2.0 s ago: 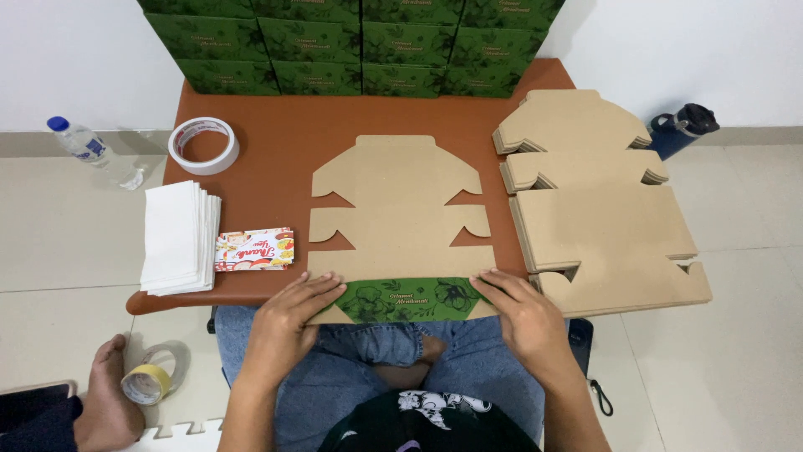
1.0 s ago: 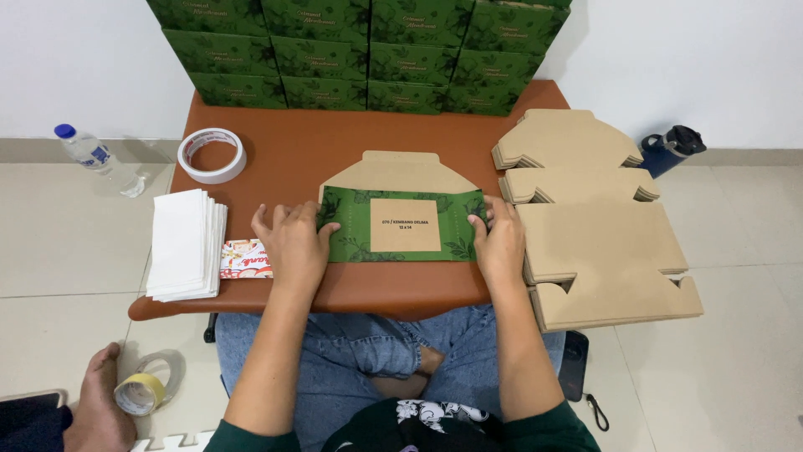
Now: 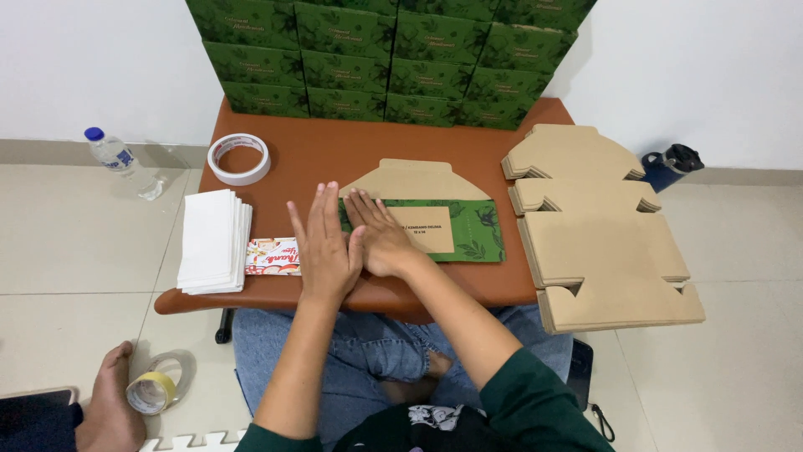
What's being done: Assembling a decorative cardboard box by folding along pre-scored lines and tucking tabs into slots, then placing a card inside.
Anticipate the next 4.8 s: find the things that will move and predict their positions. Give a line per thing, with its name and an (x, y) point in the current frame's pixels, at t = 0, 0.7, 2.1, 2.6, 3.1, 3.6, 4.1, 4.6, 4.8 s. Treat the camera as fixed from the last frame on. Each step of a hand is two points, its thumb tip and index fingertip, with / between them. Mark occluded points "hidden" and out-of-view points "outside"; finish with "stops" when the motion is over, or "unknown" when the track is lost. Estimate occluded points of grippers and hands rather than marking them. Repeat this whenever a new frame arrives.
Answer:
green and brown cardboard box blank: (419, 218) (414, 221) (422, 216) (425, 201) (416, 197) (419, 199) (422, 200) (416, 198) (417, 196)
left hand: (365, 225)/(335, 185) (388, 235)/(368, 206) (348, 225)/(362, 221) (355, 204)/(349, 206) (346, 194)/(341, 182) (365, 191)/(372, 175) (369, 173)/(353, 164) (401, 173)/(379, 146) (405, 168)/(386, 145)
right hand: (351, 239)/(347, 201) (455, 222)/(474, 197) (506, 214)/(476, 213) (488, 194)/(483, 189) (462, 185)/(470, 174) (428, 188)/(440, 167) (371, 202)/(370, 176) (454, 169)/(461, 149) (451, 163)/(437, 144)

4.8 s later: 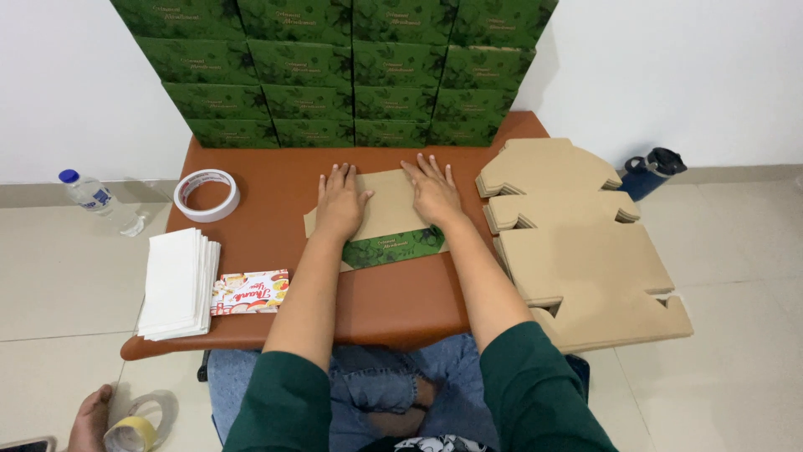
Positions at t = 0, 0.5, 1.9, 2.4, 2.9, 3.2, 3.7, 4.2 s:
left hand: (372, 190)/(352, 168) (365, 192)/(353, 173) (378, 198)/(375, 170) (384, 205)/(390, 184) (382, 197)/(377, 172) (374, 195)/(371, 170) (372, 197)/(368, 172) (347, 212)/(307, 188)
right hand: (418, 181)/(402, 163) (414, 178)/(396, 167) (392, 197)/(393, 173) (416, 209)/(442, 182) (424, 214)/(407, 178) (392, 213)/(404, 190) (388, 171)/(397, 150) (379, 209)/(376, 186)

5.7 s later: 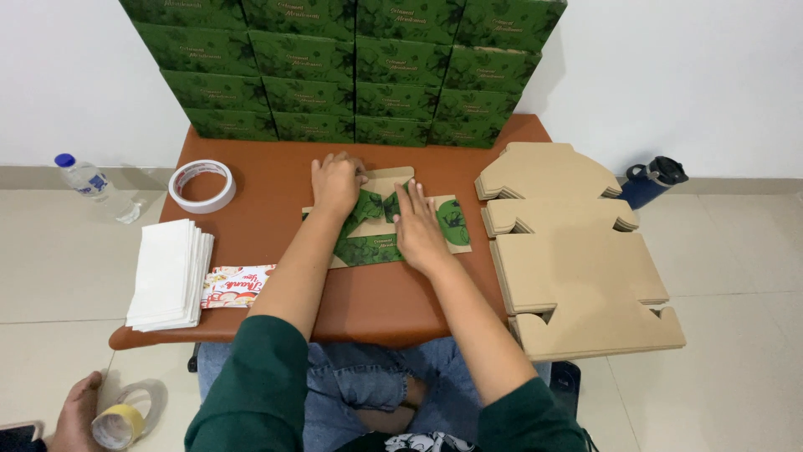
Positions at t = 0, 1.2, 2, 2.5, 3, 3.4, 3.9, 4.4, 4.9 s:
green and brown cardboard box blank: (383, 220) (340, 232) (351, 232) (347, 232) (345, 231) (345, 228) (342, 231) (340, 232) (358, 231)
left hand: (362, 179)/(359, 175) (239, 218)/(231, 216) (263, 202)/(261, 196) (400, 287)/(421, 267) (407, 282)/(424, 265) (402, 279)/(424, 261) (385, 321)/(366, 261) (361, 333)/(358, 278) (351, 291)/(359, 282)
right hand: (400, 216)/(397, 184) (379, 261)/(387, 233) (441, 277)/(439, 257) (447, 294)/(439, 288) (454, 280)/(435, 266) (439, 287)/(419, 273) (392, 326)/(402, 269) (406, 316)/(405, 283) (413, 313)/(420, 282)

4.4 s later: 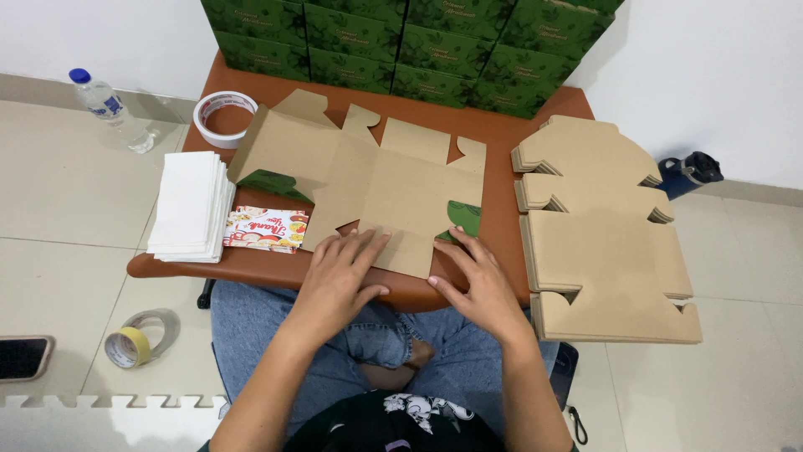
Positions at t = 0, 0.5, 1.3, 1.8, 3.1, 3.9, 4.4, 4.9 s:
green and brown cardboard box blank: (374, 186) (393, 187) (394, 167) (393, 168) (398, 172) (395, 173) (404, 204) (406, 204)
left hand: (385, 291)/(388, 236) (380, 248)/(388, 240) (395, 199)/(401, 197) (378, 197)/(397, 193) (374, 236)/(364, 201) (386, 226)/(356, 190) (385, 226)/(354, 185) (432, 261)/(399, 212)
right hand: (431, 280)/(433, 248) (438, 278)/(448, 248) (437, 255)/(435, 224) (392, 241)/(385, 214) (383, 240)/(375, 209) (489, 252)/(513, 222) (413, 310)/(426, 277) (464, 306)/(488, 276)

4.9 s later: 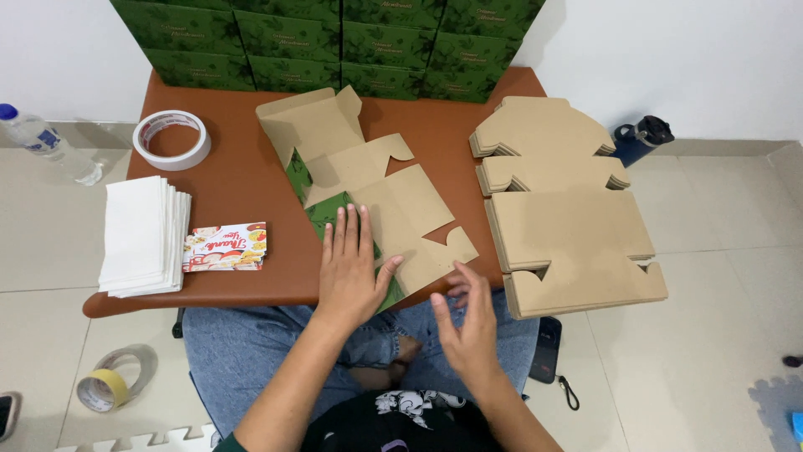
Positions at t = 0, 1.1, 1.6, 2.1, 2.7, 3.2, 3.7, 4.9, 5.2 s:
green and brown cardboard box blank: (366, 201) (361, 200) (360, 203) (348, 199) (350, 197) (349, 196) (344, 195) (356, 206) (365, 201)
left hand: (400, 256)/(360, 210) (408, 272)/(386, 217) (408, 274)/(382, 220) (405, 273)/(382, 208) (407, 273)/(381, 222) (407, 272)/(381, 222) (406, 270)/(379, 227) (345, 227)/(353, 226) (348, 219)/(351, 218)
right hand: (436, 296)/(457, 263) (411, 275)/(407, 244) (418, 255)/(437, 233) (412, 257)/(401, 243) (387, 203)/(377, 179) (378, 200)/(381, 163) (365, 194)/(362, 168) (367, 335)/(389, 311) (389, 309)/(398, 304)

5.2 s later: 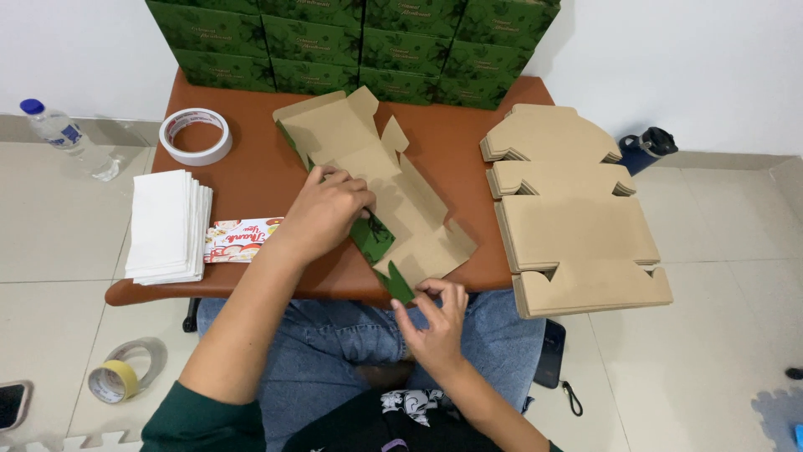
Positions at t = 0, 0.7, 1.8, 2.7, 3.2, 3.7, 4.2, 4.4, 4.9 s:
green and brown cardboard box blank: (376, 197) (368, 179) (367, 175) (374, 186) (390, 195) (394, 192) (386, 199) (389, 200) (396, 195)
left hand: (359, 214)/(362, 213) (391, 220)/(392, 226) (386, 217)/(396, 224) (386, 237)/(391, 241) (361, 241)/(371, 251) (345, 238)/(363, 230) (411, 293)/(415, 292) (416, 290)/(416, 288) (404, 273)/(403, 273)
right hand: (397, 302)/(406, 297) (435, 245)/(438, 245) (422, 240)/(420, 237) (481, 224)/(472, 203) (484, 250)/(479, 249) (417, 278)/(417, 278) (450, 251)/(434, 244) (432, 245)/(424, 243) (425, 236)/(426, 248)

